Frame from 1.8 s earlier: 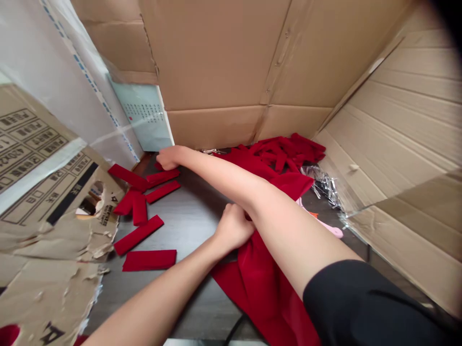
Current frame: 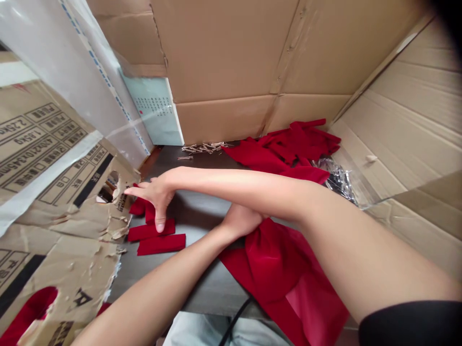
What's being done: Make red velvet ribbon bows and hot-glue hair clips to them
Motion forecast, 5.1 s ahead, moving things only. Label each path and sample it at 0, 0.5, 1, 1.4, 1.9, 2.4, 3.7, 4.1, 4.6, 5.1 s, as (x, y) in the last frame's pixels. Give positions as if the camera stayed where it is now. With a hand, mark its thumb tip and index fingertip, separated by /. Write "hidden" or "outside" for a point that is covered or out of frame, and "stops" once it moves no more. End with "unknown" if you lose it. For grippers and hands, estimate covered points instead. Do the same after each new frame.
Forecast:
red velvet bow: (271, 245) (270, 238) (269, 231) (268, 226) (274, 223) (284, 225) (279, 227) (280, 228) (278, 231) (271, 225)
bunch of red velvet strips: hidden (150, 248) (184, 194) hidden hidden hidden hidden hidden hidden hidden

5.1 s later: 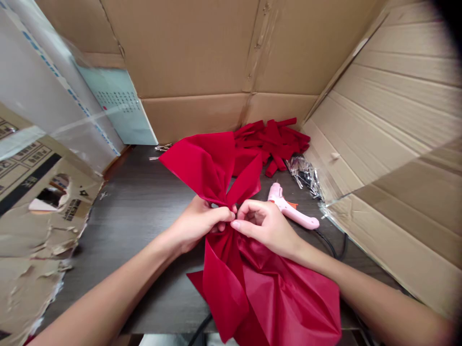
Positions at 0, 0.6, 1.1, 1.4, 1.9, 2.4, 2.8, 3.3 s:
left hand: (235, 218)/(234, 218) (237, 211)/(236, 219) (236, 212)/(236, 224) (236, 216)/(235, 230) (235, 218)/(232, 232) (231, 217)/(228, 226) (234, 214)/(232, 220) (238, 216)/(230, 226)
right hand: (229, 226)/(239, 226) (238, 218)/(243, 218) (235, 217)/(248, 218) (236, 218)/(248, 219) (235, 220)/(247, 222) (232, 220)/(243, 220) (235, 219)/(243, 217) (236, 218)/(245, 218)

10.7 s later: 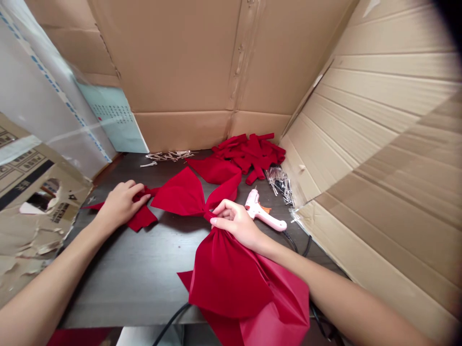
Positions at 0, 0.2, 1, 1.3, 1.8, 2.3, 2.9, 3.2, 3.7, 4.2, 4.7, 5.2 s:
red velvet bow: (215, 231) (216, 230) (218, 230) (221, 226) (217, 225) (212, 229) (203, 223) (203, 222) (202, 222) (215, 226) stops
bunch of red velvet strips: (137, 209) (144, 169) (258, 150) stops
left hand: (149, 195)/(146, 197) (150, 169)/(145, 173) (254, 150)/(245, 147) (224, 220)/(206, 234) (219, 208)/(218, 211) (213, 211)/(217, 209) (199, 196)/(185, 189) (197, 195)/(188, 195) (198, 195)/(196, 192) (214, 210)/(215, 200) (218, 215)/(219, 201) (217, 210)/(219, 202)
right hand: (209, 221)/(217, 216) (210, 220)/(217, 216) (211, 220)/(218, 216) (218, 211)/(224, 210) (216, 214)/(222, 214) (213, 210)/(220, 218) (206, 158)/(194, 142) (198, 152)/(184, 135) (217, 190)/(213, 187) (216, 213)/(216, 212) (217, 212)/(220, 212) (220, 211)/(224, 217)

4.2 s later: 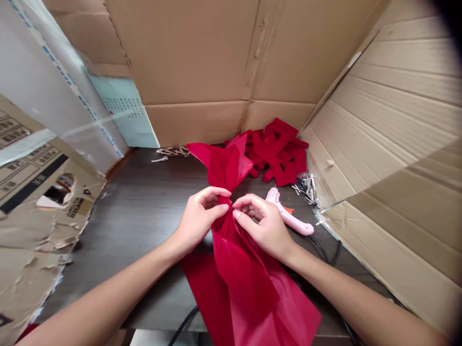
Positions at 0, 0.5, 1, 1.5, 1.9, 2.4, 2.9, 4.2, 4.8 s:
red velvet bow: (231, 226) (234, 228) (235, 227) (236, 227) (230, 224) (226, 219) (221, 217) (217, 213) (217, 212)
pink hot glue gun: (287, 214) (287, 214) (287, 214) (287, 214) (287, 214) (283, 202) (348, 140) (277, 202) (278, 202)
left hand: (231, 208)/(231, 197) (236, 214)/(236, 198) (235, 209)/(236, 200) (237, 208)/(222, 193) (232, 202)/(222, 186) (221, 197)/(215, 188) (215, 194)/(204, 190) (214, 193)/(201, 191) (214, 194)/(201, 192)
right hand: (232, 211)/(232, 211) (234, 210)/(237, 210) (238, 210)/(242, 216) (240, 217)/(237, 209) (264, 191)/(261, 195) (298, 213)/(296, 217) (333, 152)/(335, 150) (266, 220)/(266, 222) (268, 220)/(268, 224)

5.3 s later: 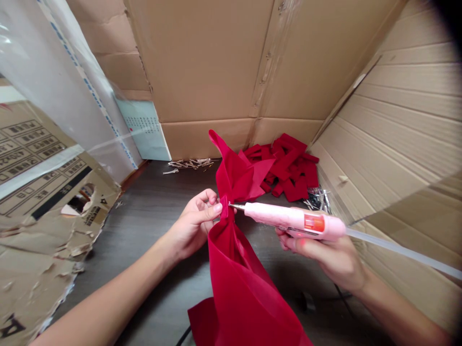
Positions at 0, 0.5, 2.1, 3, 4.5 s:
red velvet bow: (228, 226) (227, 226) (228, 222) (212, 202) (255, 243)
pink hot glue gun: (292, 220) (294, 222) (338, 216) (277, 221) (285, 212)
left hand: (225, 207)/(212, 206) (225, 207)/(211, 205) (223, 205)/(211, 193) (198, 182)/(188, 172) (251, 226)/(230, 205)
right hand: (283, 239)/(287, 244) (286, 241)/(291, 248) (302, 225)/(296, 217) (305, 236)/(287, 232) (258, 227)/(266, 239)

